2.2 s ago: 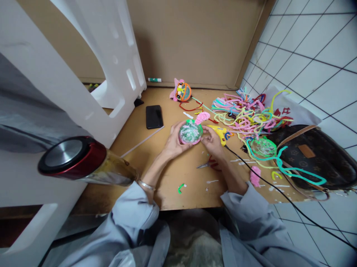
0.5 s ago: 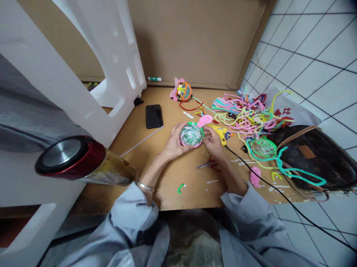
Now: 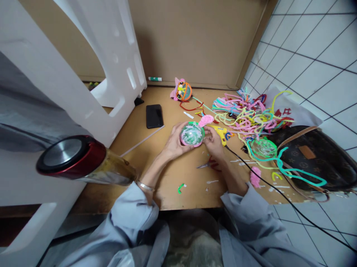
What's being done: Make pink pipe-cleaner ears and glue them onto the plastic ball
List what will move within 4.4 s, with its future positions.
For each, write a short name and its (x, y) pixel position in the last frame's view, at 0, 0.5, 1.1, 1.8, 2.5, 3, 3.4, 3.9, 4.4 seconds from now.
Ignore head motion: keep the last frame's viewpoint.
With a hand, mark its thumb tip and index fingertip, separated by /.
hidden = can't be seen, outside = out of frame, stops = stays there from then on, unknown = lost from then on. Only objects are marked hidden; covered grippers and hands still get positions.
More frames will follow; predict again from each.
pink pipe-cleaner ear: hidden hidden hidden hidden hidden (175, 140) (174, 139) (172, 137) (169, 128)
left hand: (194, 147)/(190, 123) (185, 140)/(186, 124) (187, 140)/(184, 124) (188, 142)/(185, 126) (187, 142)/(185, 125) (170, 136)/(174, 124) (177, 141)/(180, 139) (173, 138)/(172, 139) (172, 123)/(170, 122)
right hand: (202, 138)/(201, 128) (202, 138)/(202, 127) (202, 136)/(202, 127) (204, 138)/(202, 127) (201, 132)/(202, 127) (193, 137)/(199, 129) stops

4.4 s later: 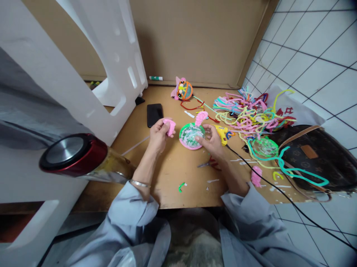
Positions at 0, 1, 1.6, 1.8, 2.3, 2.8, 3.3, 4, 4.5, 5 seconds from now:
pink pipe-cleaner ear: (170, 127) (187, 136) (185, 135) (186, 135) (185, 135) (182, 133) (182, 132) (183, 132) (181, 130) (185, 133)
left hand: (173, 122)/(171, 121) (190, 135)/(189, 135) (188, 133)/(188, 133) (188, 132)/(188, 132) (186, 132)/(187, 131) (183, 130)/(182, 128) (183, 129)/(182, 127) (182, 128)/(180, 126) (181, 127)/(180, 126) (187, 129)/(182, 128)
right hand: (194, 137)/(201, 127) (194, 136)/(201, 126) (193, 138)/(200, 128) (193, 138)/(200, 128) (194, 137)/(200, 126) (193, 138)/(198, 125) (193, 138)/(197, 124) (192, 139)/(196, 124) (191, 140)/(194, 124) (196, 135)/(191, 130)

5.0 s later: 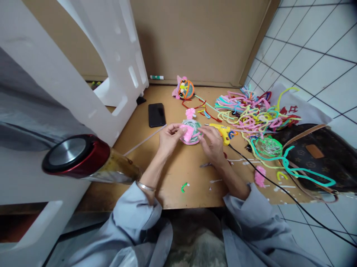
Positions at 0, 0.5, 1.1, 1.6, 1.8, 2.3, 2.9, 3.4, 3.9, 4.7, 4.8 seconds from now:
pink pipe-cleaner ear: (187, 133) (192, 137) (192, 139) (196, 135) (196, 135) (195, 136) (193, 133) (194, 134) (194, 136) stops
left hand: (189, 128)/(184, 128) (194, 129)/(190, 133) (194, 131)/(192, 136) (195, 133)/(194, 131) (195, 134)/(195, 134) (196, 134)/(195, 136) (193, 129)/(192, 127) (193, 131)/(194, 127) (193, 132)/(196, 131) (193, 130)/(194, 129) (194, 131)/(194, 134)
right hand: (198, 135)/(194, 129) (196, 136)/(194, 137) (196, 139)/(194, 145) (201, 135)/(200, 141) (201, 137)/(200, 143) (200, 137)/(201, 145) (201, 133)/(198, 142) (198, 135)/(196, 142) (197, 137)/(197, 144) stops

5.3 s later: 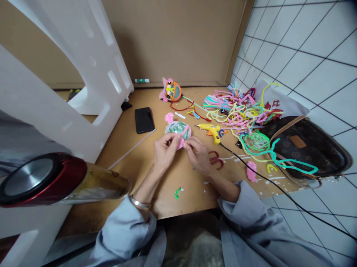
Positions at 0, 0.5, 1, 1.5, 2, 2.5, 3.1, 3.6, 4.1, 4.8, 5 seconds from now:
pink pipe-cleaner ear: (181, 142) (175, 140) (184, 142) (182, 144) (185, 141) (188, 142) (194, 139) (183, 132) (187, 137) (188, 141) (189, 143)
left hand: (182, 135)/(182, 141) (175, 131)/(175, 137) (183, 136)/(185, 142) (182, 136)/(181, 145) (181, 135)/(182, 141) (187, 139)/(186, 145) (194, 148)/(192, 140) (186, 135)/(183, 136) (187, 138)/(187, 132) (190, 139)/(191, 138) (192, 141)/(192, 141)
right hand: (184, 144)/(183, 150) (215, 127)/(219, 128) (182, 145)/(182, 148) (183, 143)/(185, 152) (187, 140)/(190, 148) (191, 138)/(189, 142) (196, 134)/(198, 139) (197, 133)/(193, 134) (187, 141)/(188, 143) (193, 136)/(193, 140) (192, 137)/(193, 142)

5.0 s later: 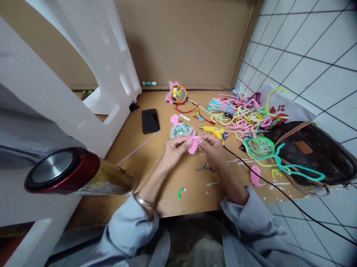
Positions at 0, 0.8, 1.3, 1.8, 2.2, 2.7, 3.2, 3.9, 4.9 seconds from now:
left hand: (196, 142)/(196, 142) (192, 139)/(191, 138) (192, 137)/(188, 140) (193, 138)/(189, 138) (191, 136)/(188, 137) (194, 139)/(191, 136) (195, 140)/(193, 138) (193, 139)/(192, 135) (196, 142)/(193, 138)
right hand: (196, 139)/(197, 143) (200, 136)/(200, 140) (195, 138)/(197, 143) (200, 135)/(198, 139) (197, 139)/(193, 141) (198, 139)/(194, 140) (199, 139)/(195, 140) (196, 140)/(193, 137) (196, 142)/(193, 142)

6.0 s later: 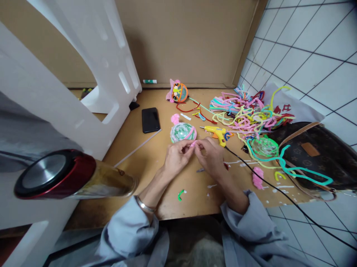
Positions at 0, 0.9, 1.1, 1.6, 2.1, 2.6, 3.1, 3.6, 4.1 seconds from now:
left hand: (195, 146)/(198, 144) (196, 143)/(196, 142) (195, 143)/(195, 140) (195, 142)/(190, 144) (194, 140)/(190, 141) (194, 139)/(190, 141) (193, 139)/(190, 140) (192, 137)/(190, 138) (193, 142)/(191, 143)
right hand: (197, 144)/(195, 148) (196, 143)/(198, 135) (193, 144)/(196, 141) (192, 144)/(196, 140) (190, 146)/(196, 149) (190, 147)/(195, 150) (189, 150)/(191, 151) (189, 148)/(192, 150) (190, 146)/(196, 149)

